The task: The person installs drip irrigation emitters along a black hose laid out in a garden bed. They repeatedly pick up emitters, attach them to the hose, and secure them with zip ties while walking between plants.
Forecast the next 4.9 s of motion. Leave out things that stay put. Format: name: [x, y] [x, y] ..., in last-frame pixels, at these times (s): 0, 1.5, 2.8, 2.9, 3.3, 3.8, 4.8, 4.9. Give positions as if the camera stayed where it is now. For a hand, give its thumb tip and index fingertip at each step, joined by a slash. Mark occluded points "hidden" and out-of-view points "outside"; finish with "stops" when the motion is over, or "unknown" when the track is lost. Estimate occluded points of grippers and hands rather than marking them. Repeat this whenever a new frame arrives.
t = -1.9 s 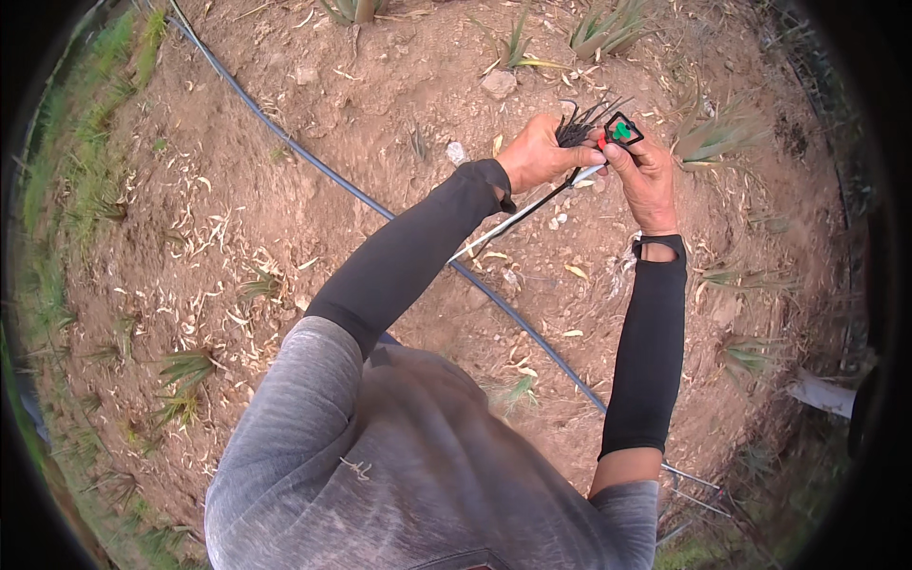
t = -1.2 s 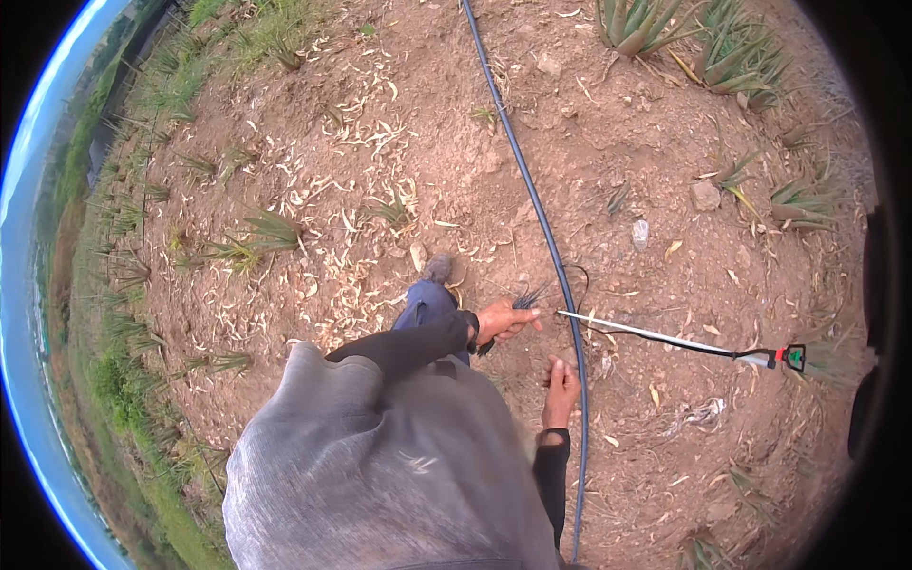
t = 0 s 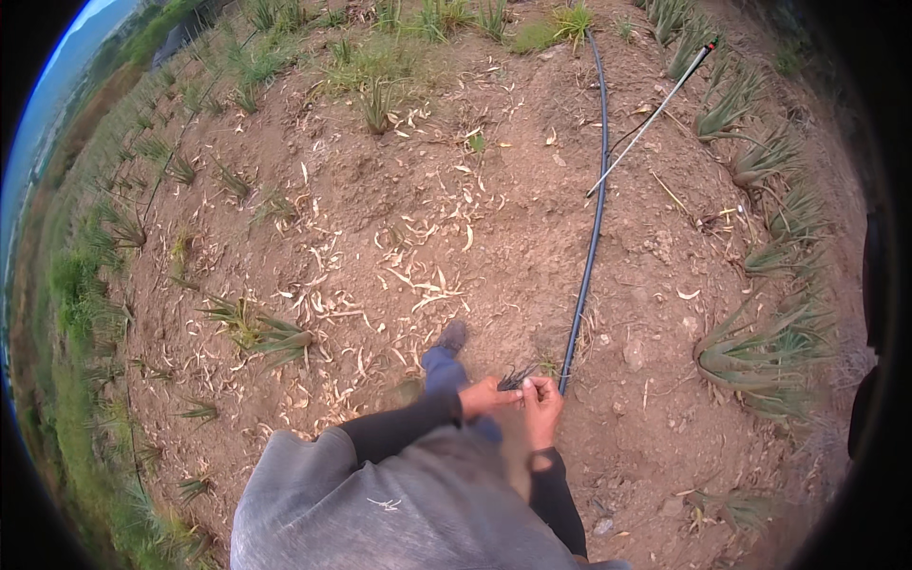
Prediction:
bundle of black zip ties: [507, 383] [473, 88] [683, 61] [694, 71] [685, 70] [667, 71] [663, 74] [662, 77]
left hand: [520, 394]/[519, 385] [486, 92]/[487, 106] [688, 64]/[687, 73] [693, 71]/[691, 79] [681, 72]/[677, 76] [681, 77]/[678, 82] [680, 80]/[677, 85] [678, 84]/[676, 87]
right hand: [526, 379]/[527, 381] [514, 100]/[514, 104] [688, 81]/[691, 86] [687, 79]/[690, 83] [685, 81]/[688, 86] [676, 73]/[683, 78] stops

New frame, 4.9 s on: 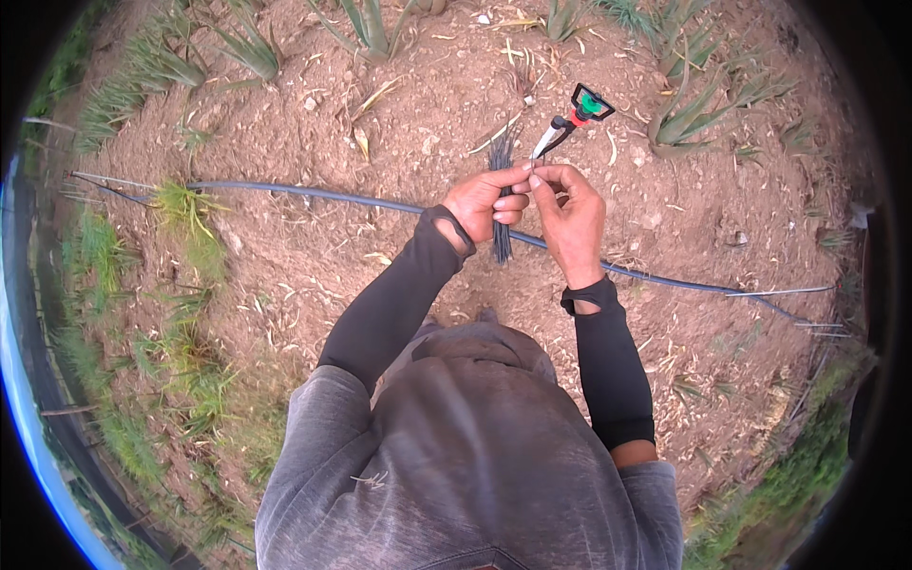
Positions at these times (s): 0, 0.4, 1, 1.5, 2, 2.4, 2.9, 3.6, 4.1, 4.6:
bundle of black zip ties: [502, 191] [506, 192] [478, 168] [470, 151] [460, 142] [457, 138] [451, 134] [469, 140] [474, 129] [471, 126]
green and red sprinkler on stake: [573, 123] [568, 121] [549, 122] [542, 119] [522, 98] [524, 95] [518, 95] [536, 90] [547, 94] [545, 87]
single black zip tie: [533, 165] [531, 166] [530, 166] [522, 156] [507, 142] [505, 141] [499, 138] hidden hidden hidden
left hand: [523, 164]/[531, 174] [528, 165]/[529, 171] [513, 163]/[517, 168] [503, 157]/[507, 162] [496, 144]/[500, 147] [489, 141]/[491, 147] [485, 128]/[482, 134] [500, 121]/[500, 131] [507, 117]/[508, 123] [500, 116]/[501, 127]
right hand: [536, 184]/[538, 177] [540, 183]/[545, 175] [550, 179]/[547, 171] [550, 163]/[544, 155] [527, 153]/[525, 139] [523, 137]/[517, 132] [513, 128]/[504, 123] [514, 119]/[505, 112] [520, 123]/[512, 113] [521, 118]/[518, 114]

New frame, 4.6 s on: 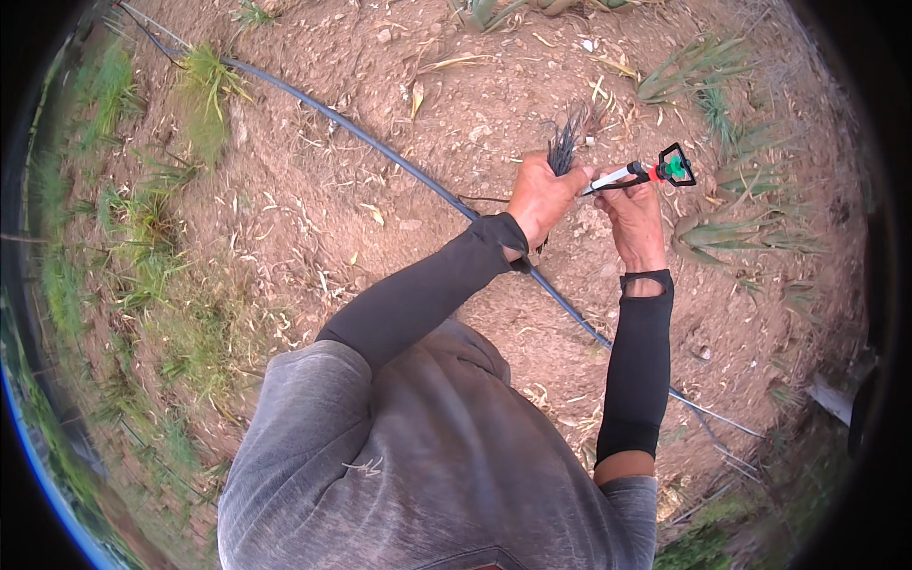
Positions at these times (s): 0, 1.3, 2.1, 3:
bundle of black zip ties: [559, 162] [540, 171] [543, 211] [515, 209]
green and red sprinkler on stake: [650, 174] [651, 213] [631, 211] [584, 192]
left hand: [591, 170]/[587, 181] [572, 178]/[569, 184] [568, 211]/[566, 210] [547, 212]/[545, 204]
right hand: [604, 180]/[602, 173] [591, 200]/[596, 194] [614, 223]/[591, 202] [581, 203]/[573, 188]

